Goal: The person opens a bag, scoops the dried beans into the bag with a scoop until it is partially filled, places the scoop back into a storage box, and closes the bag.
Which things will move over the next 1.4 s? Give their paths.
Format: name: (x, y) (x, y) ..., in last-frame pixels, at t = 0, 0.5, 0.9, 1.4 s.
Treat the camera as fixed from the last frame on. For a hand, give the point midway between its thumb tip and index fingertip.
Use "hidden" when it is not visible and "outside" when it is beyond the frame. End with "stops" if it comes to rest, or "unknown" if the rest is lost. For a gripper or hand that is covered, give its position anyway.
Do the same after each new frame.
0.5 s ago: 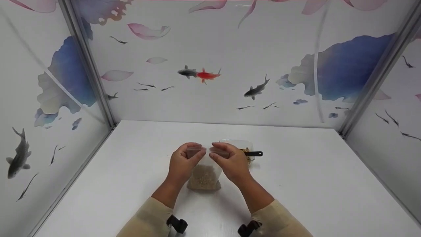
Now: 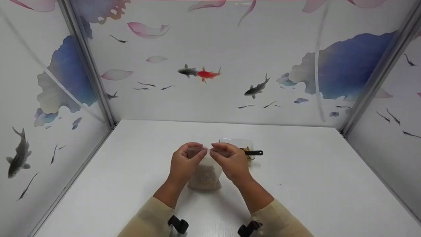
left hand: (208, 148) (209, 148) (206, 146) (195, 141)
right hand: (214, 150) (213, 149) (215, 148) (225, 144)

